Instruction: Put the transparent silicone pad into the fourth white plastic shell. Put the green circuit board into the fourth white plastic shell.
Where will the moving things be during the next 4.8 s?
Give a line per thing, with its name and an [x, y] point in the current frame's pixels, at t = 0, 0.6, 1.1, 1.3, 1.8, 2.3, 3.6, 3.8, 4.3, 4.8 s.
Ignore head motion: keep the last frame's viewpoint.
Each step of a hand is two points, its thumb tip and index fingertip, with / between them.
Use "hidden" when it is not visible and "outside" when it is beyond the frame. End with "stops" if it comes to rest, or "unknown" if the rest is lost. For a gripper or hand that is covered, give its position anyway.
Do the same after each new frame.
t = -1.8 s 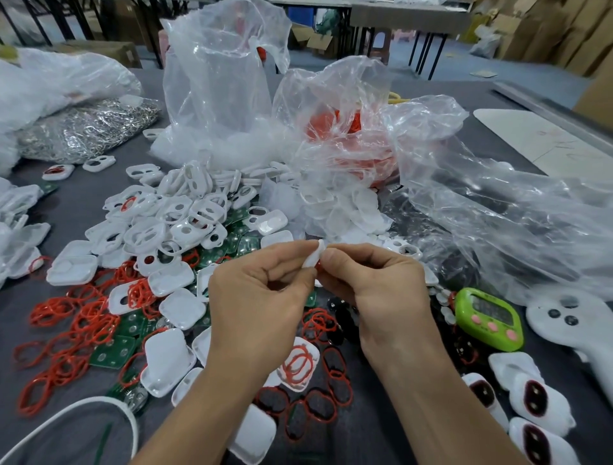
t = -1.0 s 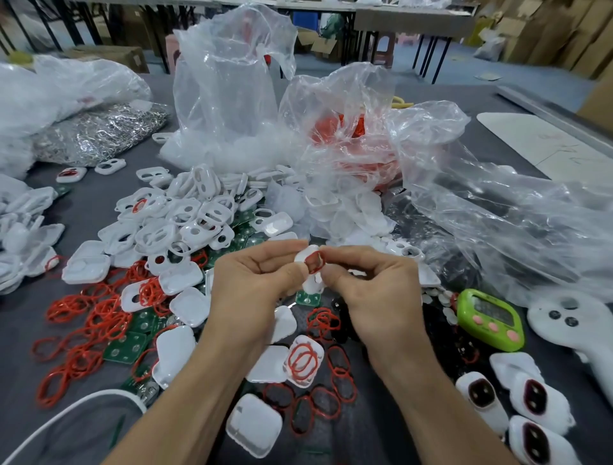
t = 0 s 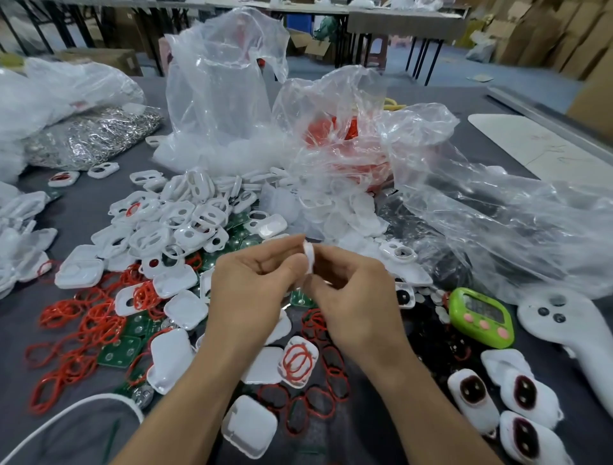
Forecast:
white plastic shell with red ring: [308, 257] [302, 260] [286, 254] [279, 257] [277, 256] [285, 258] [297, 265] [294, 265] [299, 266] [305, 269]
left hand: [303, 259]/[306, 238] [303, 257]/[318, 272] [284, 250]/[303, 256] [288, 256]/[292, 256] [288, 263]/[286, 245] [291, 265]/[295, 251] [306, 271]/[314, 260] [303, 271]/[311, 260] [312, 269]/[323, 273] [317, 275]/[334, 265]
right hand: [301, 273]/[292, 249] [306, 262]/[292, 263] [389, 247]/[373, 243] [384, 244]/[364, 238] [398, 239]/[391, 245] [389, 271]/[378, 261] [320, 274]/[324, 251] [319, 266]/[322, 248] [327, 259]/[325, 233] [324, 259]/[321, 250]

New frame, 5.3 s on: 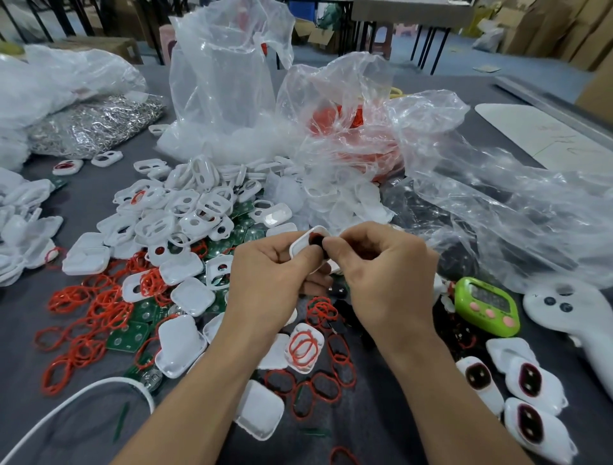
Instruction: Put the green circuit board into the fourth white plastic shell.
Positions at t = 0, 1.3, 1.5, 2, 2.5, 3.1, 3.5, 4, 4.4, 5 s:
white plastic shell with red ring: [306, 244] [308, 248] [308, 248] [310, 254] [303, 251] [323, 240] [323, 247] [322, 255] [315, 253] [319, 262]
left hand: [319, 248]/[331, 244] [316, 255]/[323, 250] [314, 255]/[316, 232] [318, 244]/[329, 247] [306, 246]/[315, 234] [318, 252]/[314, 214] [317, 240]/[307, 206] [320, 247]/[305, 211] [304, 246]/[312, 235] [304, 245]/[336, 254]
right hand: [324, 235]/[336, 244] [323, 244]/[320, 255] [325, 242]/[320, 261] [322, 248]/[321, 264] [322, 240]/[320, 257] [329, 235]/[314, 233] [329, 240]/[314, 238] [330, 230]/[313, 242] [320, 253]/[316, 240] [319, 246]/[326, 248]

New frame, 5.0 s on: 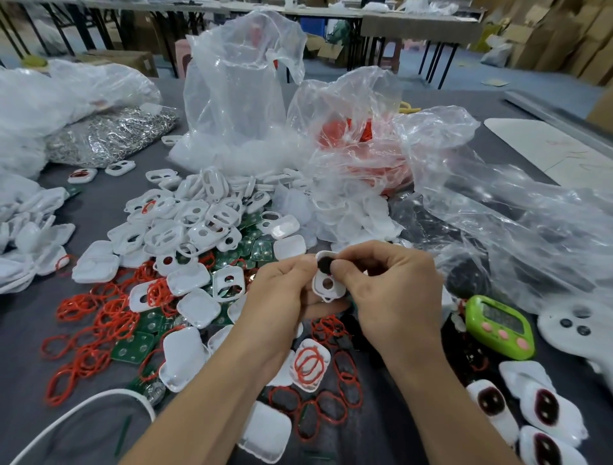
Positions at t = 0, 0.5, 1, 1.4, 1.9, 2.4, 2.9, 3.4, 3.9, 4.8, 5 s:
white plastic shell with red ring: [328, 276] [331, 280] [324, 281] [328, 276] [316, 272] [264, 248] [268, 254] [285, 269] [295, 272] [301, 273] [300, 273]
black oval lens: [326, 265] [327, 264] [328, 264] [329, 264] [317, 260] [266, 241] [268, 246] [288, 259] [297, 263] stops
left hand: [313, 258]/[345, 268] [336, 264]/[347, 269] [325, 257]/[336, 274] [325, 253]/[339, 275] [312, 251]/[330, 257] [263, 245]/[277, 235] [269, 244]/[279, 239] [295, 254]/[303, 248] [300, 257]/[318, 251] stops
right hand: [328, 260]/[335, 262] [323, 264]/[335, 260] [321, 265]/[328, 261] [331, 260]/[335, 250] [335, 259]/[330, 245] [340, 301]/[334, 301] [346, 266]/[333, 260] [410, 252]/[392, 250] [409, 248]/[405, 249] [409, 241]/[398, 242] [338, 253]/[338, 257]

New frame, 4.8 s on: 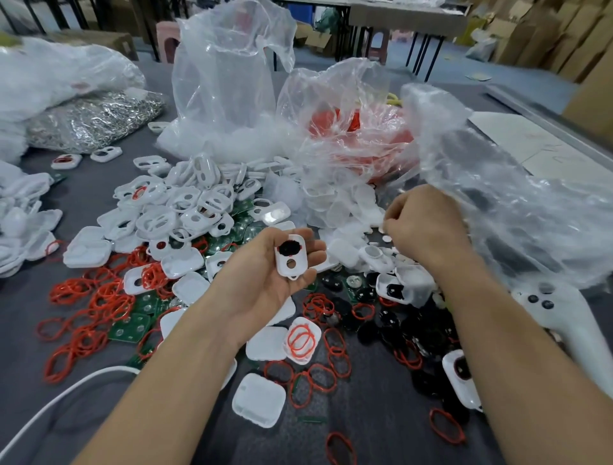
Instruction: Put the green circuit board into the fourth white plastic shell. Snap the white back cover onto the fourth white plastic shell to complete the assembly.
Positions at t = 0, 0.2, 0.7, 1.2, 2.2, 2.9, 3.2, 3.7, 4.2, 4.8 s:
white plastic shell with red ring: [291, 256] [291, 256] [297, 257] [302, 256] [308, 255] [304, 251] [307, 253] [310, 259] stops
black oval lens: [289, 247] [288, 248] [295, 249] [301, 247] [308, 245] [306, 243] [312, 246] [313, 252] [310, 254] [315, 251]
small white button insert: hidden [335, 254] [298, 267] [299, 266] [312, 265] [304, 260] [304, 263] [308, 270] [315, 275] [314, 269]
left hand: [290, 241]/[314, 236] [292, 240]/[311, 234] [287, 229]/[316, 234] [306, 231]/[323, 229] [301, 252]/[321, 237] [296, 244]/[318, 236] [300, 243]/[319, 231] [304, 248]/[318, 238] [310, 270]/[321, 242] [311, 242]/[333, 244]
right hand: [393, 227]/[383, 228] [326, 236]/[327, 239] [301, 256]/[302, 262] [300, 251]/[321, 256] [319, 233]/[316, 252] [320, 241]/[316, 243] [324, 235]/[321, 247] [324, 234]/[316, 245] [320, 245]/[316, 244] [324, 240]/[322, 245]

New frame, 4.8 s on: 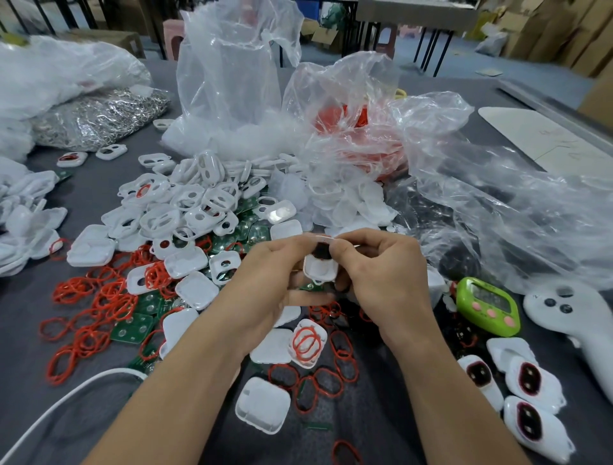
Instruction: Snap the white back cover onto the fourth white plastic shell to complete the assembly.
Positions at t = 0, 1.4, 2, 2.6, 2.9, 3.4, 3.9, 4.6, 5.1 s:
white plastic shell with red ring: [321, 262] [311, 240] [307, 235] [313, 238] [321, 244] [329, 249] [332, 248] [329, 246] [275, 215]
black oval lens: [322, 251] [307, 233] [304, 228] [309, 231] [318, 240] [326, 241] [327, 241] [324, 237] [271, 207]
small white button insert: [320, 269] [313, 249] [309, 245] [317, 248] hidden hidden hidden hidden hidden
transparent silicone pad: hidden [345, 208] [349, 276] [355, 237] [336, 245] [330, 249] [333, 250] [330, 248] [276, 217]
left hand: [317, 242]/[340, 244] [303, 229]/[326, 225] [298, 228]/[322, 220] [306, 235]/[321, 220] [321, 250]/[337, 224] [328, 252]/[342, 229] [323, 250]/[342, 227] [322, 243]/[339, 225] [263, 212]/[291, 200]
right hand: [331, 240]/[329, 245] [350, 211]/[355, 204] [357, 258]/[361, 261] [366, 230]/[368, 233] [347, 237]/[348, 242] [332, 240]/[344, 249] [343, 235]/[344, 224] [343, 237]/[335, 217] [338, 271]/[328, 266]

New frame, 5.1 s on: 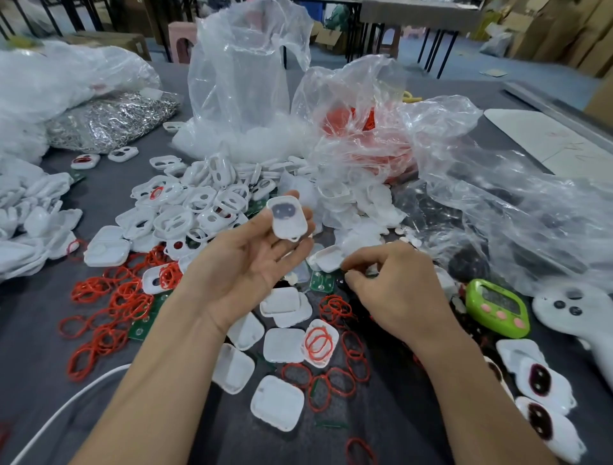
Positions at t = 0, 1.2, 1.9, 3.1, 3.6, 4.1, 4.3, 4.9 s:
white plastic shell with red ring: [287, 218] [300, 228] [320, 236] [330, 264] [333, 268] [336, 268] [337, 266] [337, 261]
black oval lens: [284, 210] [298, 220] [315, 229] [331, 252] hidden hidden hidden hidden
transparent silicone pad: [288, 220] [300, 229] [321, 238] [329, 266] hidden hidden hidden hidden
green circuit board: [323, 283] [355, 248] [371, 238] [346, 257] [336, 265] [336, 263] [336, 262] [337, 257]
left hand: [276, 214]/[303, 203] [288, 220]/[314, 212] [311, 236]/[328, 211] [324, 253]/[350, 242] [329, 254]/[352, 251] [331, 256]/[352, 249] [327, 256]/[351, 247] [328, 252]/[352, 241]
right hand: [349, 273]/[338, 268] [361, 239]/[348, 231] [373, 247]/[360, 225] [352, 242]/[349, 236] [339, 251]/[335, 241] [338, 249]/[342, 242] [337, 246]/[343, 240] [344, 253]/[334, 242]

